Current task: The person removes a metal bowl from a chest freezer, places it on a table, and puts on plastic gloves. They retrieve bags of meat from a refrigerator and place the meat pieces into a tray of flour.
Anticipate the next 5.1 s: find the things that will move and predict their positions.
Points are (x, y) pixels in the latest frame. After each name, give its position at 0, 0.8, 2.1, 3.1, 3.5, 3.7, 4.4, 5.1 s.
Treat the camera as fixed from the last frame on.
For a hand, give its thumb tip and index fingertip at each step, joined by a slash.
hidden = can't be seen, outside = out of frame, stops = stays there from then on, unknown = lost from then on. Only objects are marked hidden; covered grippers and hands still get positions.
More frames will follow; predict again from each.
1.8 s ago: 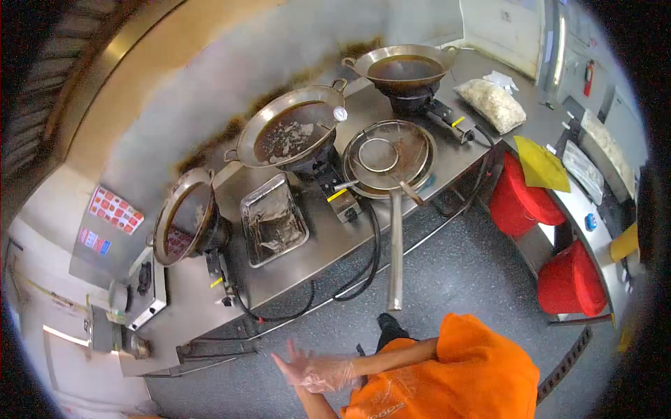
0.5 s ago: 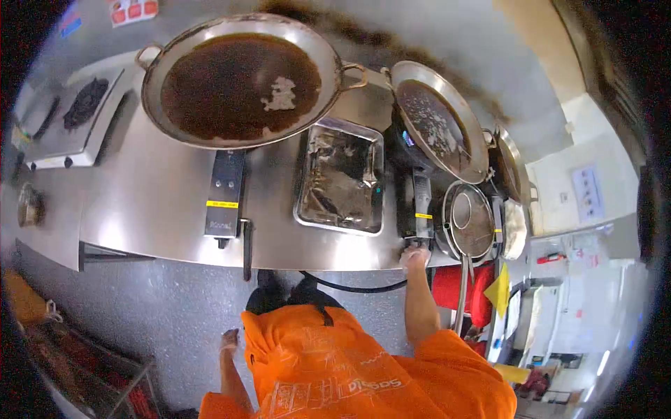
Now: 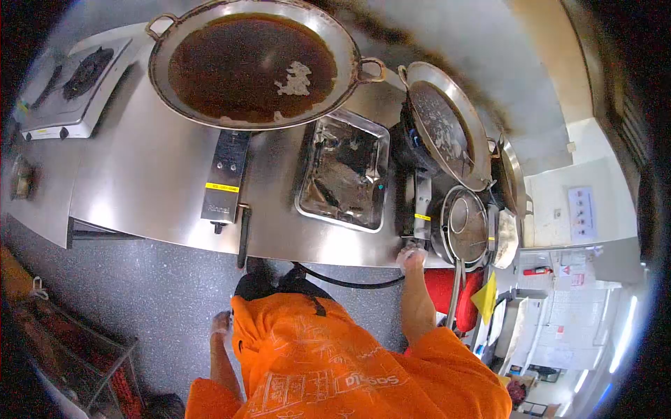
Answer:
left hand: (232, 316)/(232, 314) (235, 313)/(235, 311) (274, 311)/(278, 297) (492, 411)/(510, 382) outside/(500, 414) outside outside (503, 416)/(500, 415)
right hand: (420, 241)/(414, 244) (417, 241)/(415, 247) (355, 280)/(353, 280) (458, 411)/(463, 407) (470, 418)/(470, 416) outside outside outside

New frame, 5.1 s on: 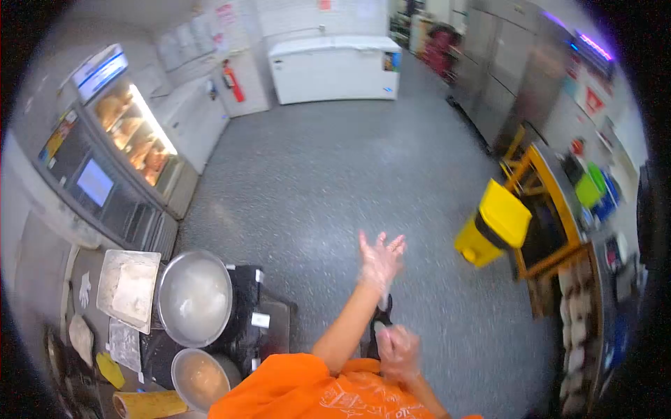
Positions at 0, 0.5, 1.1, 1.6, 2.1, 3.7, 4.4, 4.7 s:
glass refrigerator door: (134, 136) (134, 136) (134, 136) (134, 136) (127, 125) (131, 78) stops
left hand: (380, 227)/(388, 221) (345, 172)/(350, 178) (248, 133)/(252, 138) (170, 117)/(167, 115) (109, 125)/(103, 130) (106, 127)/(103, 130) (102, 110)/(100, 113) (108, 108)/(105, 110)
right hand: (388, 334)/(388, 334) (351, 111)/(319, 117) (217, 114)/(219, 114) (273, 152)/(274, 153) (237, 140)/(241, 142) (161, 127)/(162, 127) (127, 101)/(126, 101) (128, 103)/(127, 104)

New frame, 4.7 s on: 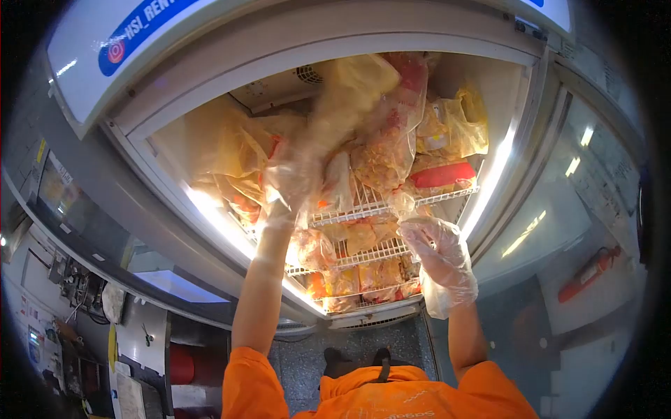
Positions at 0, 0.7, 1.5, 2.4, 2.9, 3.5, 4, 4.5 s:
yellow plastic bag of meat with white label: (325, 126) (279, 159) (285, 176) stops
thin translucent bag of meat: hidden hidden (402, 222) (394, 250) (388, 278) (391, 280) (389, 280) (381, 287)
left hand: (300, 151)/(292, 140) (262, 164)/(253, 150) (345, 292)/(336, 281) (383, 267)/(387, 259) (357, 285)/(368, 278) (370, 280)/(374, 268) (380, 281)/(377, 262) (366, 283)/(368, 276)
right hand: (408, 236)/(405, 228) (423, 250)/(423, 238) (403, 199)/(406, 189) (436, 261)/(436, 252) (427, 258)/(426, 255) (426, 263)/(418, 258) (423, 266)/(419, 260) (394, 292)/(389, 281)

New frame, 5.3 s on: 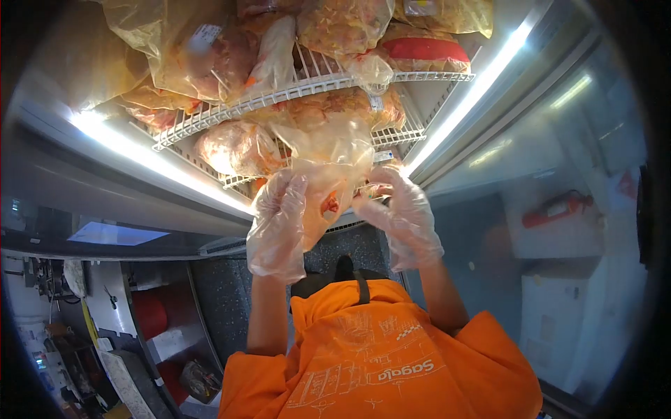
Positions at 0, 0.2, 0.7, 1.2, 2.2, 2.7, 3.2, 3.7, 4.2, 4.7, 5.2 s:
thin translucent bag of meat: (327, 180) (321, 184) (314, 182) (322, 207) hidden hidden hidden hidden hidden hidden (239, 104)
clear bag of orange marinated chicken: (271, 119) (271, 119) (271, 119) (271, 119) (271, 119) (260, 116) (303, 130) (350, 174) (340, 187) (332, 203) (313, 228)
left hand: (299, 178)/(302, 169) (279, 154)/(290, 146) (282, 200)/(279, 190) (330, 247)/(327, 232) (287, 259)/(285, 253) (300, 258)/(297, 252) (314, 225)/(307, 205) (341, 187)/(338, 171) (308, 192)/(316, 176) (295, 230)/(303, 207) (280, 277)/(282, 253)
right hand: (359, 213)/(366, 178) (352, 222)/(358, 164) (354, 213)/(346, 200) (349, 232)/(346, 229) (345, 181)/(339, 173) (259, 115)/(263, 93) (353, 137)/(350, 120) (405, 200)/(407, 176) (383, 209)/(379, 181) (376, 210)/(362, 211) (356, 230)/(354, 221)

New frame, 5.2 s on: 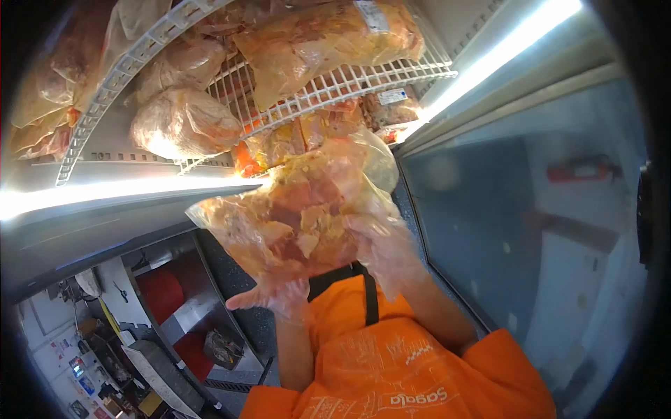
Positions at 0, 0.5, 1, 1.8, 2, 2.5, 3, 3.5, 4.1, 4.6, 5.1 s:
clear bag of orange marinated chicken: (299, 215) (304, 242) (257, 358) (289, 415) outside outside (210, 403) outside outside (187, 413) (178, 409)
marinated chicken piece: hidden hidden hidden hidden hidden hidden hidden hidden (171, 415) (146, 394) (149, 389)
marinated chicken piece: hidden hidden hidden hidden hidden hidden hidden hidden hidden (179, 417) (164, 407)
left hand: (264, 283)/(265, 245) (290, 284)/(288, 258) (262, 381)/(237, 364) outside outside outside (213, 418)/(204, 409) outside outside outside outside/(182, 411)
right hand: (358, 217)/(356, 201) (323, 225)/(320, 215) (264, 373)/(264, 362) outside/(275, 417) outside outside outside outside outside (137, 399)/(140, 399) (148, 405)/(148, 404)

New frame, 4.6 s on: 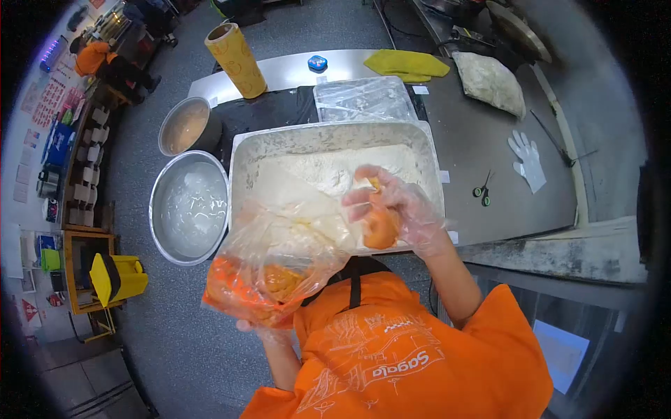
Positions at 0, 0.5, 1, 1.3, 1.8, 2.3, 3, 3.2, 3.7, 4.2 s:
clear bag of orange marinated chicken: (273, 267) (273, 231) (271, 210) (272, 208) (306, 198) (271, 212) (237, 236) (229, 243) (210, 258) (215, 257)
marinated chicken piece: (381, 223) (372, 213) (365, 205) stops
marinated chicken piece: (281, 281) (304, 228) (360, 140) (364, 160) (345, 155) (318, 150) (318, 150) (318, 150) (318, 150) (296, 163)
marinated chicken piece: hidden hidden hidden hidden (325, 163) (352, 158) (343, 185) hidden hidden hidden
left hand: (240, 316)/(248, 270) (245, 273)/(263, 237) (238, 252)/(250, 213) (234, 252)/(243, 220) (290, 224)/(292, 207) (238, 235)/(253, 209) unknown
right hand: (384, 195)/(366, 185) (328, 193)/(325, 182) (376, 139)/(363, 137) (375, 161)/(369, 158) (319, 172)/(311, 161) (361, 156)/(346, 145) (350, 167)/(339, 170) (337, 174)/(333, 166) (313, 229)/(312, 228) (329, 189)/(326, 184)

